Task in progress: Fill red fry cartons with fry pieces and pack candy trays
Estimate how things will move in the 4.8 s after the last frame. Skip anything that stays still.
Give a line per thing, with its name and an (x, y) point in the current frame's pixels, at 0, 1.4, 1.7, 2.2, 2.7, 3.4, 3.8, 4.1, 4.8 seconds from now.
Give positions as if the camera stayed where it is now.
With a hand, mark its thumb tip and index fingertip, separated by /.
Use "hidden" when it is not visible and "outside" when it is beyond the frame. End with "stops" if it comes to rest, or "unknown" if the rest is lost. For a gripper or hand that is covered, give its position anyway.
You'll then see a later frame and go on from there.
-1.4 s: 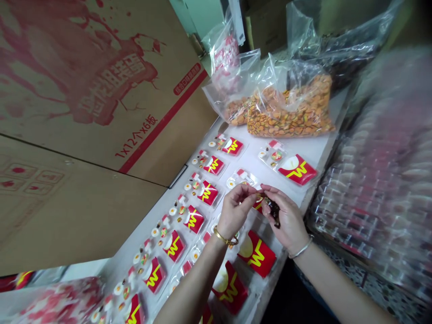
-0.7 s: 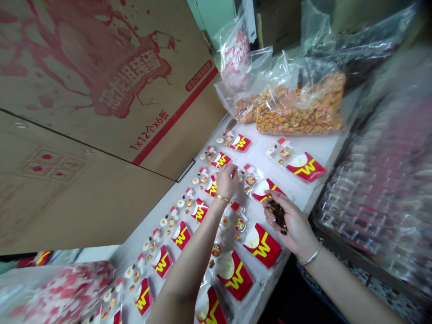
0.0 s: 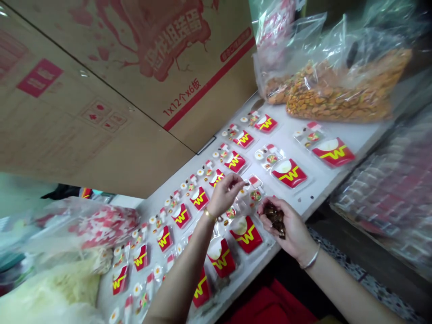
handful of small brown candies: (275, 219) (241, 256) (244, 254) (226, 275) (221, 286) (208, 296) (196, 311) outside (180, 319)
left hand: (246, 186)/(246, 187) (222, 219)/(223, 217) (226, 207)/(225, 208) (203, 246)/(207, 242) (206, 258)/(208, 248) (181, 260)/(183, 256) (182, 316)/(186, 303) (158, 322)/(163, 314) (157, 323)/(162, 309)
right hand: (271, 199)/(267, 206) (234, 236)/(235, 240) (238, 231)/(237, 239) (216, 256)/(216, 258) (211, 265)/(212, 246) (207, 276)/(197, 278) (192, 285)/(181, 288) (181, 305)/(172, 306) (178, 293)/(169, 297)

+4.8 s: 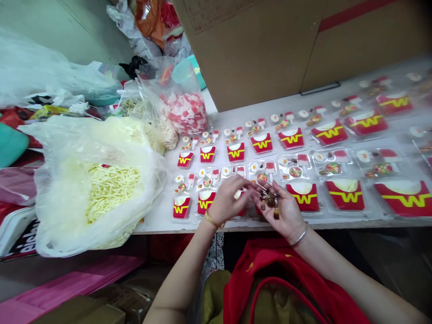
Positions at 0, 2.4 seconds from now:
handful of small brown candies: (269, 200) (355, 204)
right hand: (271, 183)/(263, 180) (355, 178)/(342, 182)

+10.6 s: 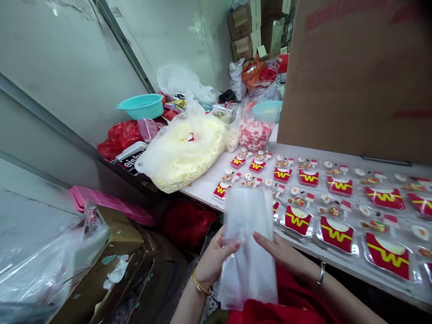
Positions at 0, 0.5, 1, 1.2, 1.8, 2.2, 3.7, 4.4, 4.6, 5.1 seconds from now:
stack of clear plastic bags: (248, 248) (160, 243) (166, 246) (177, 243) (194, 195) hidden (224, 182) stops
candy tray with red fry carton: (223, 187) (223, 188) (229, 193) (233, 196) (248, 192) (292, 209) (270, 203) (269, 203) (270, 200) (270, 199)
single clear plastic bag: hidden hidden hidden hidden hidden hidden (243, 191) (251, 196) (254, 194) (263, 199)
left hand: (241, 243)/(241, 226) (155, 244)/(153, 244) (160, 244)/(160, 243) (168, 241)/(168, 240) (187, 189)/(188, 185) unknown
right hand: (258, 234)/(246, 226) (231, 195)/(217, 179) (239, 198)/(220, 188) (243, 201)/(223, 191) (254, 201)/(236, 180) (303, 220)/(288, 190) (271, 214)/(262, 188) (267, 213)/(265, 190) (266, 207)/(266, 187) (277, 211)/(270, 188)

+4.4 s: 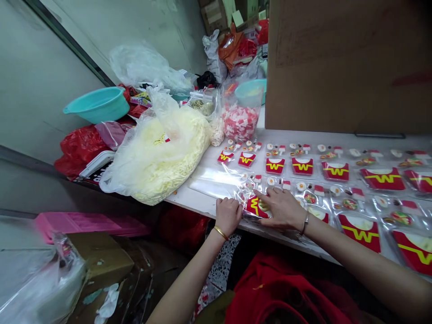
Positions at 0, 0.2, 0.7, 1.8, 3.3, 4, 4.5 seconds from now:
candy tray with red fry carton: (246, 199) (246, 199) (246, 199) (246, 199) (246, 199) (246, 201) (249, 187)
single clear plastic bag: (242, 200) (245, 198) (255, 204) (267, 206) hidden hidden hidden
left hand: (241, 205)/(238, 210) (245, 209)/(243, 214) (261, 202)/(262, 195) (292, 185)/(288, 187) (234, 182)/(230, 182) (228, 184)/(226, 187) (226, 184)/(226, 187)
right hand: (261, 219)/(256, 191) (259, 212)/(257, 187) (272, 216)/(261, 189) (296, 189)/(287, 191) unknown

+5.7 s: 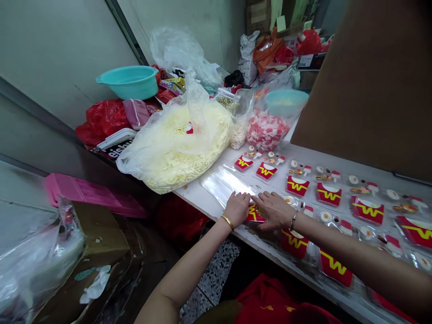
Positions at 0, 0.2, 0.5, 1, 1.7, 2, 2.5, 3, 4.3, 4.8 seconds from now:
candy tray with red fry carton: (260, 213) (259, 210) (255, 204) (244, 204) (244, 203) (245, 202) (234, 215) (265, 236) hidden hidden
candy tray with red fry carton: (296, 238) (296, 238) (296, 238) (296, 238) (296, 238) (296, 238) (296, 238) (296, 238) (296, 238) (285, 225)
single clear plastic bag: (235, 202) (234, 203) (234, 206) (217, 210) (232, 208) (237, 206) (232, 219) (268, 235) hidden hidden
left hand: (246, 206)/(252, 197) (240, 204)/(239, 203) (237, 209)/(235, 214) (241, 207)/(240, 203) (236, 208)/(236, 200) (242, 199)/(238, 199) (261, 185)/(256, 187) (281, 181)/(275, 185) (244, 198)/(242, 196) (247, 200)/(245, 202)
right hand: (260, 226)/(252, 199) (258, 224)/(252, 196) (251, 216)/(249, 191) (245, 219)/(237, 191) (255, 192)/(265, 182) (265, 184)/(263, 190) (258, 195)/(259, 193) (286, 189)/(288, 191) (340, 255)/(330, 232) (296, 251)/(276, 211)

